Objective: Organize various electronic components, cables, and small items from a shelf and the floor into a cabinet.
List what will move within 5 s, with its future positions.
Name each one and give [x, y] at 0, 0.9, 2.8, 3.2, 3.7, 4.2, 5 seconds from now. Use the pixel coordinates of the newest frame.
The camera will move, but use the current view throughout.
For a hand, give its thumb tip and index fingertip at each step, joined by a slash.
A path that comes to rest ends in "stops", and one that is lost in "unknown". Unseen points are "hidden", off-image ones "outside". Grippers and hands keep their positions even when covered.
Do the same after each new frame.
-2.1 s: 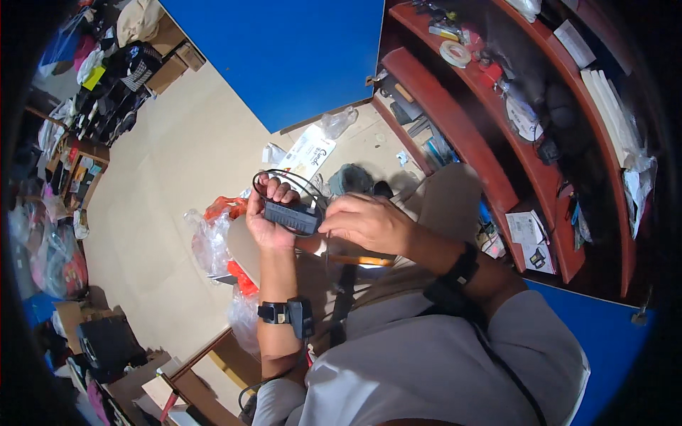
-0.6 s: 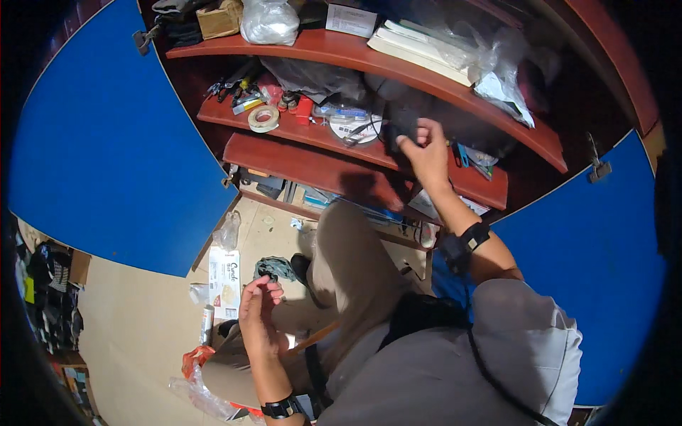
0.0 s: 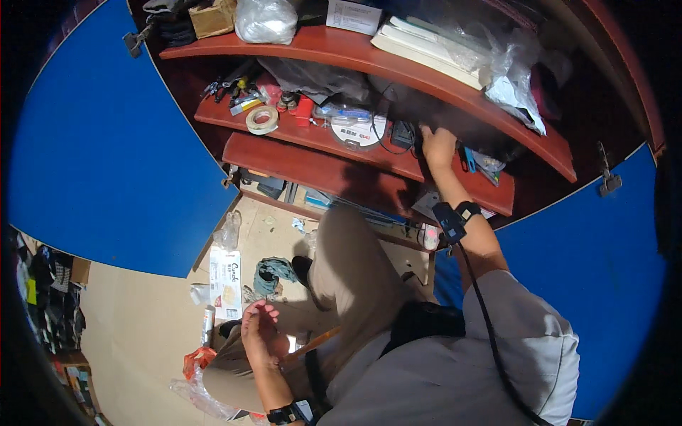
left hand: [255, 308]/[261, 302] [239, 322]/[244, 314] [207, 266]/[214, 268] [213, 268]/[220, 270] [217, 271]/[223, 273] [218, 275]/[224, 276] [233, 280]/[224, 273]
right hand: [421, 127]/[433, 121] [409, 156]/[422, 130] [316, 260]/[314, 252] [307, 239]/[305, 228] [316, 237]/[314, 232] [313, 228]/[315, 227] [239, 251]/[239, 251]

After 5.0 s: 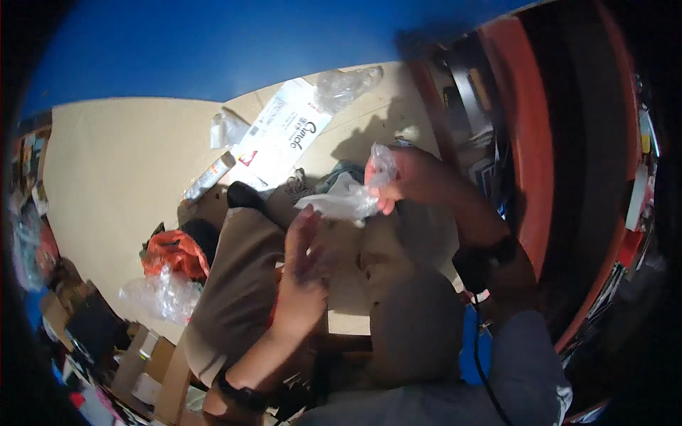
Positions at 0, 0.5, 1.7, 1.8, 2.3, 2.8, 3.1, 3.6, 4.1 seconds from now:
small translucent plastic bag: [352, 195] [357, 240] [344, 251] [341, 250] [313, 286] [309, 401] [270, 388] [271, 387] [267, 381]
coiled white cord: [295, 184] [295, 184] [296, 199] [295, 202] [309, 192] [254, 361] [248, 364] [229, 352] [224, 345]
orange-red plastic bag: hidden [212, 331] [212, 331] [212, 331] [212, 331] [212, 331] [212, 331] [213, 342] [188, 328]
left hand: [331, 253]/[318, 214] [348, 266]/[355, 261] [336, 276]/[336, 254] [333, 270]/[332, 245] [304, 299]/[289, 264] [301, 395]/[282, 381] [278, 391]/[254, 378] [253, 334]/[238, 326] [222, 336]/[213, 331]
right hand: [374, 191]/[370, 183] [328, 193]/[325, 187] [299, 196]/[305, 183] [298, 195]/[303, 182] [367, 223]/[359, 192] [301, 422]/[275, 378] [259, 395]/[247, 375] [235, 385]/[228, 360] [230, 376]/[222, 353]

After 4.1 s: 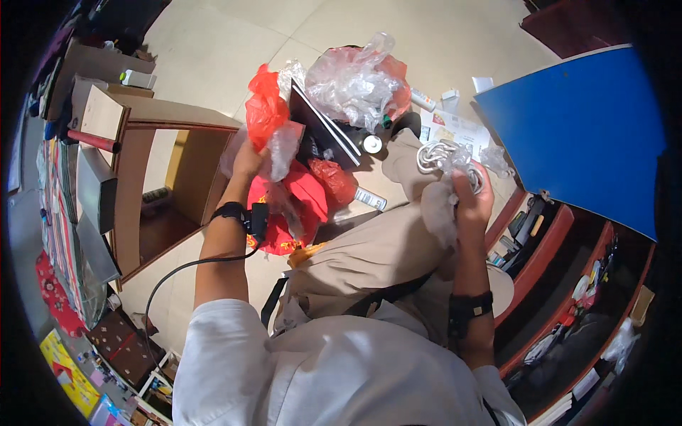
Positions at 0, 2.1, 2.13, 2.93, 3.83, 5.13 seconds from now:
small translucent plastic bag: [441, 204] [439, 204] [439, 204] [434, 205] [317, 228] hidden
coiled white cord: [440, 158] [439, 154] [438, 153] [433, 161] [317, 207] hidden
orange-red plastic bag: [265, 106] [252, 119] stops
red bag with yellow lettering: [288, 210] [308, 189] [307, 190] [298, 195] [302, 201] hidden
left hand: [269, 150]/[262, 138] [291, 188]/[252, 164] [294, 195]/[253, 173] [253, 198]/[258, 190] [270, 196]/[278, 181] [297, 149]/[291, 139]
right hand: [459, 172]/[462, 160] [455, 172]/[463, 160] [455, 171]/[462, 160] [450, 170]/[452, 160] [309, 192]/[303, 188] [504, 218]/[498, 202]

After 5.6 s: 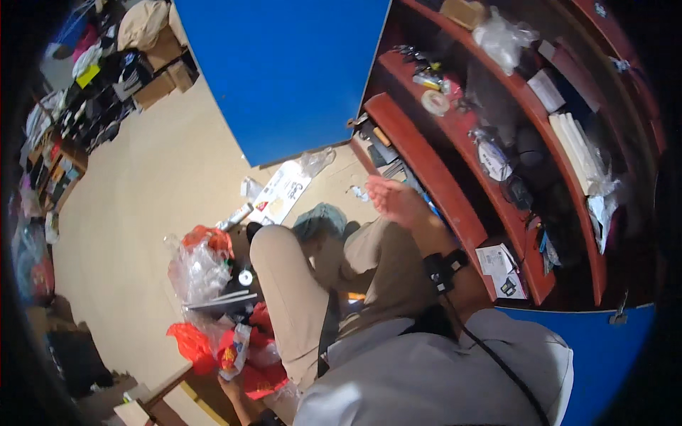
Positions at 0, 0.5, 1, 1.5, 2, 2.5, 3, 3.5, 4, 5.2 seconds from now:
dark gift box with pink ribbon: hidden hidden hidden hidden hidden hidden [610, 230] [610, 230] [610, 230] [606, 277]
blue cabinet door: [288, 69] [288, 69] [288, 69] [288, 69] [288, 69] [288, 69] [309, 43] [306, 32] [304, 32] [282, 22]
left hand: [232, 373]/[223, 366] [237, 366]/[222, 355] [222, 346]/[207, 340] [220, 330]/[206, 320] [201, 280]/[195, 265] [224, 115]/[205, 100] [209, 56]/[198, 51] [207, 58]/[190, 57] [211, 81]/[205, 81] [205, 98]/[198, 90]
right hand: [382, 181]/[370, 178] [397, 187]/[386, 183] [403, 183]/[390, 180] [393, 186]/[379, 183] [453, 177]/[446, 173] [455, 187]/[450, 185] [500, 261]/[495, 259] [493, 292]/[488, 289] [490, 276]/[489, 269] [602, 270]/[611, 280]

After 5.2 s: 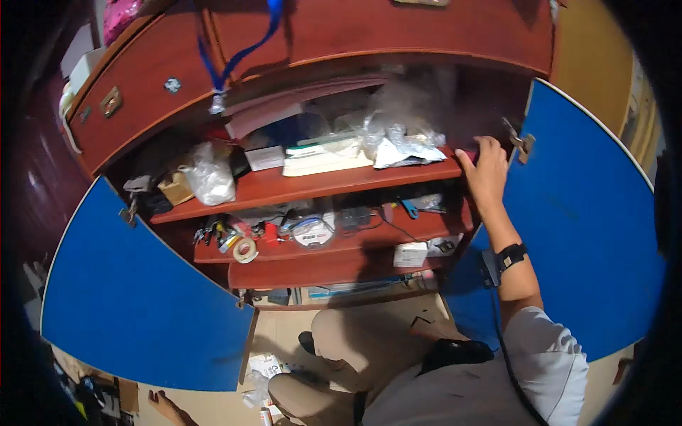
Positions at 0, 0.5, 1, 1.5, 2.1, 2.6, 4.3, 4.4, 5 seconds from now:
dark gift box with pink ribbon: [469, 155] [468, 157] [460, 153] [460, 153] [467, 147] [448, 187] [426, 246] stops
blue cabinet door: [133, 304] [133, 304] [131, 298] [137, 305] [144, 309] [146, 316] [165, 319] [166, 320] [165, 312]
left hand: [158, 392]/[149, 390] [143, 389]/[134, 390] [114, 372]/[101, 375] [127, 379]/[119, 380] [142, 390]/[140, 392] [142, 394]/[147, 400] [149, 397]/[153, 401] stops
right hand: [462, 153]/[479, 140] [458, 155]/[469, 143] [442, 181]/[453, 151] [447, 186]/[458, 153] [455, 141]/[480, 122] [453, 202]/[468, 168] [450, 234]/[429, 241] stops

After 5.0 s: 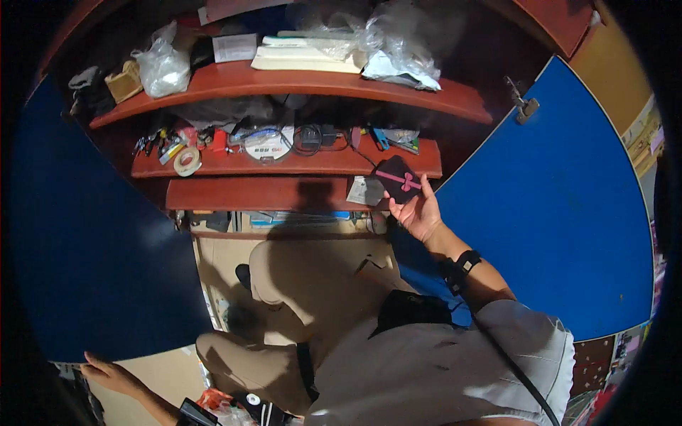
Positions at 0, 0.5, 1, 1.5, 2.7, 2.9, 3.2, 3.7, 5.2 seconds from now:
dark gift box with pink ribbon: [399, 179] [434, 159] stops
blue cabinet door: [96, 240] [89, 240] [69, 244] [63, 257] [98, 147] [100, 161] [92, 190] [72, 233] [69, 253]
left hand: [86, 352]/[87, 355] [88, 353]/[86, 355] [92, 353]/[98, 357] [114, 343]/[122, 351] [197, 250]/[175, 254] [190, 260]/[168, 263] [173, 286]/[154, 287] [134, 324]/[117, 321] [104, 341]/[95, 336]
right hand: [427, 172]/[400, 176] [460, 164]/[435, 156] [437, 161]/[427, 168] [397, 178]/[393, 179] [348, 220]/[337, 219] [339, 216]/[331, 219] [343, 217]/[333, 219] [383, 42]/[378, 32] unknown

